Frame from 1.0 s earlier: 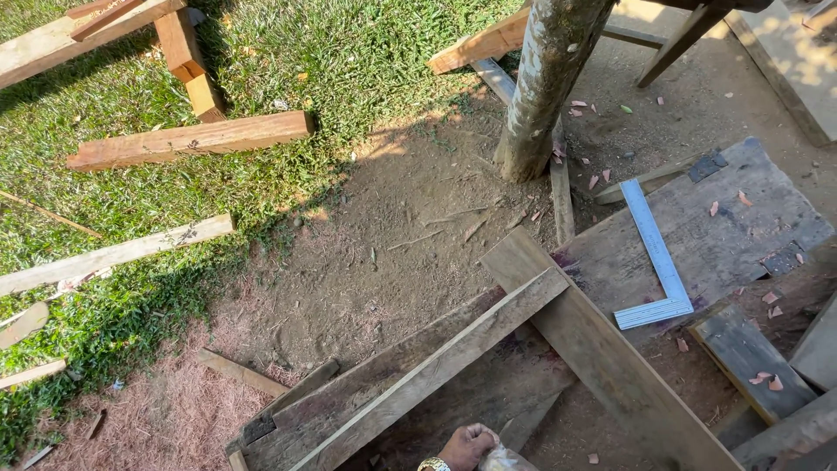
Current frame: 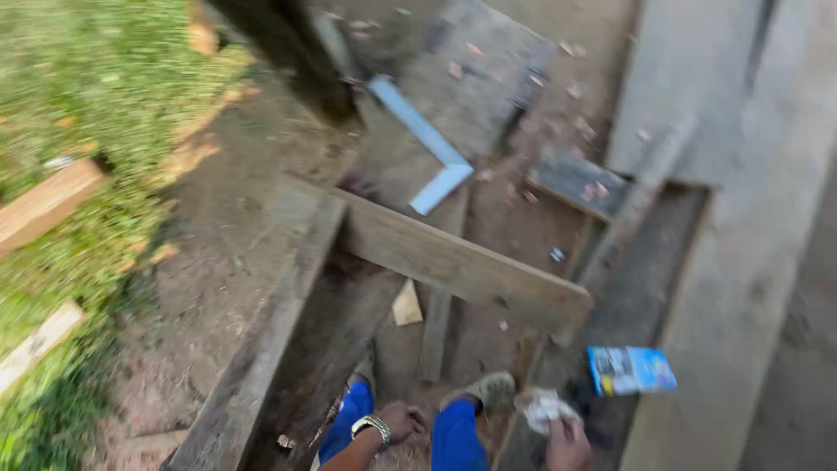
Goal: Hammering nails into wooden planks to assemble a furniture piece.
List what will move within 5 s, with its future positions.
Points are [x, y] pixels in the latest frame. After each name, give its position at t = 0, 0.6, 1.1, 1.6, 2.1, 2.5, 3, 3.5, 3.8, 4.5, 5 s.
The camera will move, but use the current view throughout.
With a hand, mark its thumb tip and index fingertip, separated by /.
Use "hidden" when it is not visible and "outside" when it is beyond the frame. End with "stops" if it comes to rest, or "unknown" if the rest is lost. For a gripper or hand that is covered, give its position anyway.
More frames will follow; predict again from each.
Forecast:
clear plastic bag of nails: [545, 409] [572, 397] [580, 352] stops
claw hammer with dark handle: hidden [759, 451] [759, 451] [759, 451] [642, 452] [607, 428] [520, 429] [350, 427] [339, 399] [310, 337] [309, 317]
steel nail: hidden hidden [597, 413] [583, 428] hidden hidden hidden [289, 276] [287, 275] [288, 268] [290, 269]
left hand: [413, 425]/[422, 425] [412, 454]/[427, 460] [526, 422]/[530, 421] [577, 432]/[575, 427] [538, 456]/[539, 453] [489, 400]/[491, 395] [328, 313]/[327, 308] [299, 270]/[293, 264] [296, 269]/[289, 263] stops
right hand: [553, 429]/[559, 426] [581, 405]/[582, 408] [615, 423]/[612, 419] [583, 435]/[579, 431] outside [589, 462]/[584, 469] [552, 468]/outside [465, 467]/[477, 454] [451, 442]/[465, 425] [394, 365]/[409, 376] [356, 348]/[378, 345]

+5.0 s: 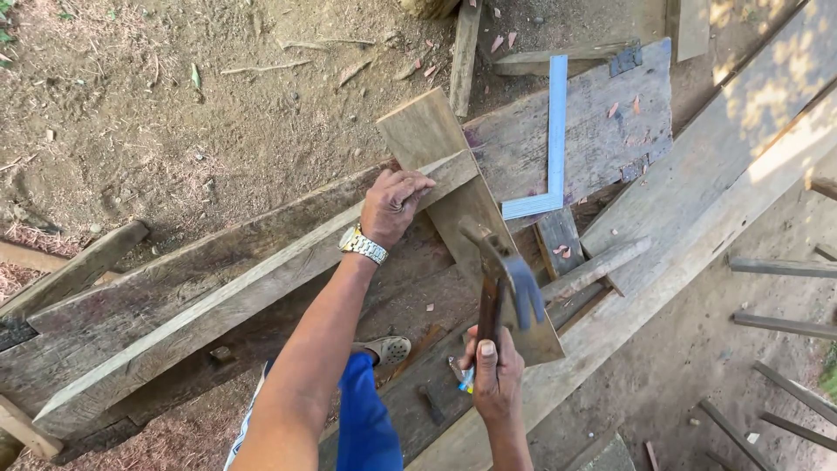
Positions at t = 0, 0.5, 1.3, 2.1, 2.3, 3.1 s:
claw hammer with dark handle: [494, 294] [482, 264] [469, 252] [483, 258] [482, 246] [460, 246]
left hand: [421, 194]/[430, 183] [419, 197]/[429, 183] [418, 205]/[428, 194] [281, 343]/[265, 306] [280, 344]/[265, 305] [296, 377]/[267, 316]
right hand: [487, 339]/[472, 334] [479, 295]/[468, 299] [477, 291]/[468, 299] [482, 272]/[478, 294] [480, 273]/[478, 297] [455, 281]/[445, 304]

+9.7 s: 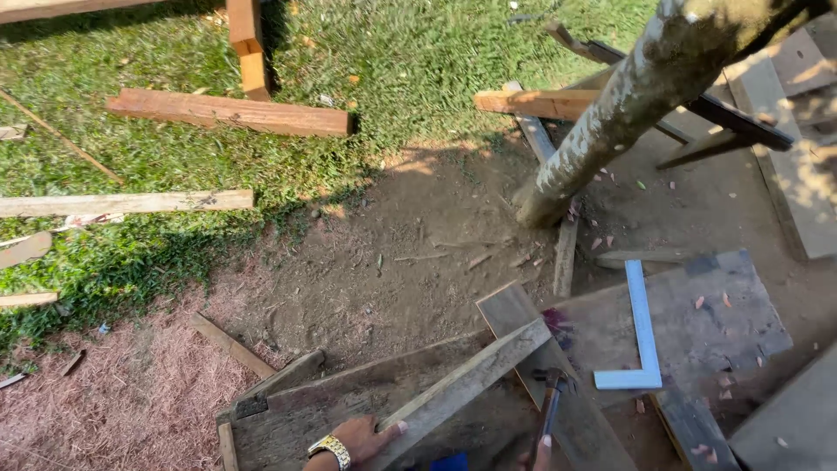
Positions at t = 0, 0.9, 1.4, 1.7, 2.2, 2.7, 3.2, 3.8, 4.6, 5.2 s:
claw hammer with dark handle: [549, 407] [559, 364] [563, 368] [568, 395] [637, 443] [567, 373] [545, 367] [550, 366] [626, 394] [622, 413]
left hand: [402, 425]/[368, 436] [391, 410]/[362, 406] [389, 410]/[359, 413] [389, 407]/[360, 409] [387, 409]/[358, 404] [385, 409]/[354, 412] [382, 412]/[359, 406] [382, 410]/[350, 416] [381, 411]/[347, 421] [383, 414]/[355, 417]
right hand: [548, 428]/[540, 432] [552, 406]/[524, 418] [554, 412]/[528, 423] [543, 415]/[525, 418] [589, 456]/[560, 434] [558, 413]/[534, 426] [532, 402]/[523, 420] [544, 399]/[527, 418] [595, 429]/[566, 417] [577, 425]/[550, 427]

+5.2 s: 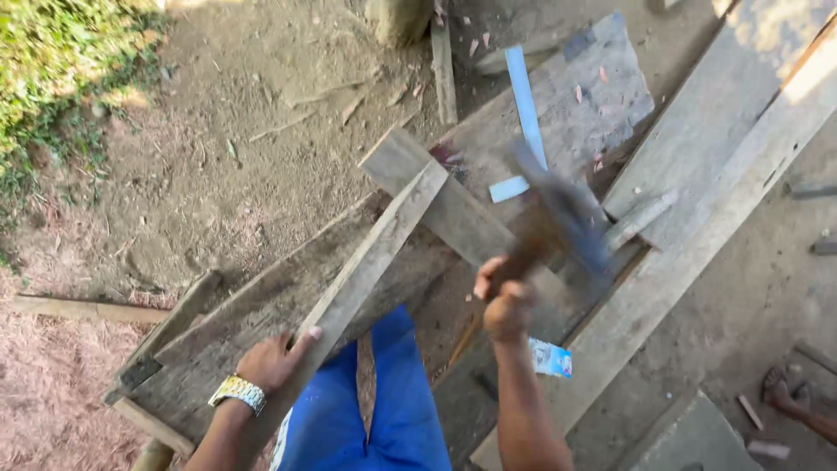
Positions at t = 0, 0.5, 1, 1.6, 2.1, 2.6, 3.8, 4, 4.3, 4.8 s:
claw hammer with dark handle: [536, 242] [478, 210] [464, 209] [465, 212] [458, 214] [448, 213] [484, 255] [478, 254] [475, 257] [482, 251]
left hand: [314, 334]/[290, 346] [313, 334]/[288, 351] [312, 335]/[287, 355] [313, 337]/[287, 357] [311, 335]/[289, 354] [312, 337]/[290, 353] [296, 313]/[288, 335] [281, 304]/[282, 314] [290, 293]/[299, 298] [401, 255]/[404, 245]
right hand: [498, 272]/[475, 280] [474, 253]/[459, 268] [464, 256]/[453, 277] [469, 255]/[456, 280] [461, 248]/[452, 271] [450, 249]/[445, 270] [469, 281]/[476, 302] [469, 280]/[475, 294] [468, 284]/[473, 296] [458, 293]/[463, 297]

